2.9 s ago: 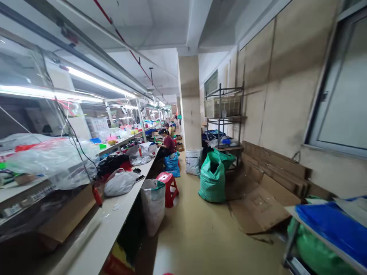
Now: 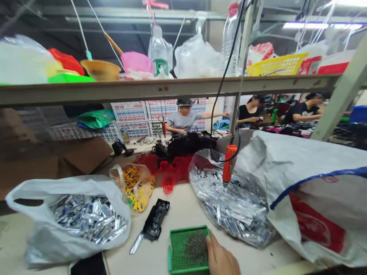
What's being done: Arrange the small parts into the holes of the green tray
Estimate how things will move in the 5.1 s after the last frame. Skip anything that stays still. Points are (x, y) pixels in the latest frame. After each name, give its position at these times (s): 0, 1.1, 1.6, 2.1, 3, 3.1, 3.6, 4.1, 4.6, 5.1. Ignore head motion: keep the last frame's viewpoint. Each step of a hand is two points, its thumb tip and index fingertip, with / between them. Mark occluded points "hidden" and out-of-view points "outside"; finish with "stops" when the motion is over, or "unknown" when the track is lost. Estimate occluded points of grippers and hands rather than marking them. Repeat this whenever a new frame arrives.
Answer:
green perforated tray of small screws: (189, 250) (187, 239) (187, 241) (184, 241) (186, 241) (186, 241) (184, 244) (184, 244) (184, 243) (186, 240)
small black round piece: hidden hidden hidden hidden (201, 234) (201, 235) (198, 263) outside outside outside
right hand: (207, 235)/(203, 227) (198, 249)/(194, 230) (191, 256)/(184, 238) (179, 267)/(170, 248) (200, 236)/(198, 239) (200, 236)/(198, 239) (207, 264)/(200, 265) (207, 233)/(204, 229) (201, 240)/(198, 225) (199, 238)/(196, 223)

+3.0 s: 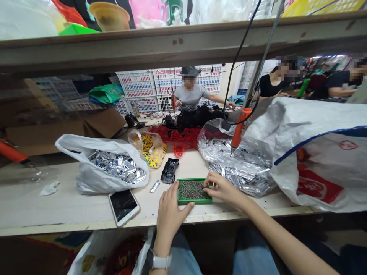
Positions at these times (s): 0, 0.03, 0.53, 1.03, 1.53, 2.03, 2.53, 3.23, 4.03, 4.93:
small black round piece: (208, 186) (208, 187) (205, 198) (125, 206) (57, 212) stops
left hand: (188, 200)/(179, 182) (188, 199)/(180, 183) (204, 198)/(203, 194) unknown
right hand: (206, 188)/(205, 190) (206, 188)/(205, 189) (212, 201)/(207, 199) (213, 187)/(209, 185) (206, 191)/(204, 182) (205, 190)/(203, 181) (209, 188)/(204, 180) (208, 186)/(204, 183) (207, 181)/(204, 173) (207, 184)/(204, 175)

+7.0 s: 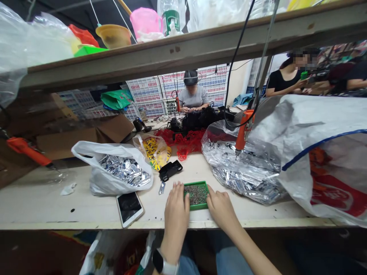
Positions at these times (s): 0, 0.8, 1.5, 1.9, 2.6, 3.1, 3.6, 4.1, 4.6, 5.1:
green perforated tray of small screws: (194, 196) (189, 191) (194, 196) (191, 183) (192, 181) (192, 181) (192, 180) (195, 193) (190, 187) (188, 184)
left hand: (186, 196)/(183, 185) (184, 207)/(173, 192) (186, 200)/(176, 187) (187, 191)/(178, 179) (188, 188)/(180, 173) (187, 188)/(181, 172) (185, 189)/(179, 176) (186, 205)/(179, 194) (185, 201)/(179, 195) (184, 200)/(178, 195)
right hand: (209, 194)/(206, 186) (208, 195)/(206, 185) (209, 192)/(209, 182) (208, 183)/(205, 177) (207, 184)/(203, 178) (207, 185)/(203, 177) (207, 184)/(203, 177) (211, 189)/(207, 182) (204, 178)/(202, 171) (201, 176)/(200, 170)

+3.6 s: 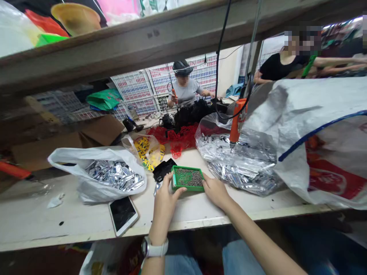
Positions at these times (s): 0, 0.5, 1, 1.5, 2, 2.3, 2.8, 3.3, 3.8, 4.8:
green perforated tray of small screws: (188, 178) (191, 192) (187, 185) (184, 183) (189, 189) (190, 187) stops
left hand: (181, 189)/(174, 176) (183, 204)/(175, 194) (182, 201)/(175, 195) (180, 199)/(175, 195) (181, 201)/(173, 192) stops
right hand: (204, 181)/(200, 173) (208, 186)/(203, 179) (200, 175)/(197, 168) (196, 173)/(196, 167) (201, 183)/(197, 173) (178, 207)/(180, 187) (183, 206)/(177, 191) (183, 202)/(176, 187) (186, 201)/(181, 185) (181, 211)/(176, 193)

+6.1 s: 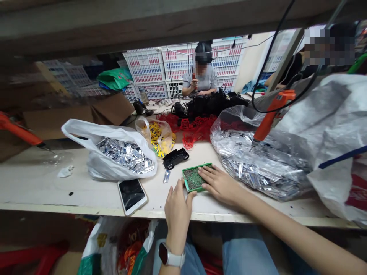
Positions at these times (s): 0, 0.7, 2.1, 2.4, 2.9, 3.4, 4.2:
right hand: (200, 186)/(196, 172) (212, 186)/(208, 180) (185, 185)/(193, 173) (203, 189)/(200, 179) (230, 191)/(227, 191) (225, 190)/(225, 196) (213, 173)/(209, 165)

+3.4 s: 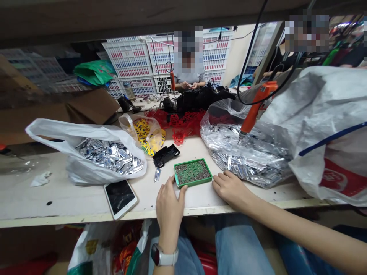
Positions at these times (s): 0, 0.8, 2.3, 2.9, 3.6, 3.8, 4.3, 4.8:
green perforated tray of small screws: (193, 173) (192, 172) (186, 172) (186, 173) (180, 174) (180, 174) (182, 173) (183, 173)
left hand: (181, 186)/(174, 178) (183, 185)/(173, 174) (176, 185)/(170, 177) (175, 185)/(175, 184) (167, 187)/(168, 186) (168, 187)/(169, 185) (170, 186)/(171, 184) (170, 186)/(172, 184)
right hand: (216, 183)/(216, 189) (204, 168)/(200, 161) (197, 170)/(196, 158) (210, 159)/(202, 154) (206, 166)/(204, 169) (205, 165)/(204, 167) (201, 161)/(194, 159) (211, 167)/(211, 172)

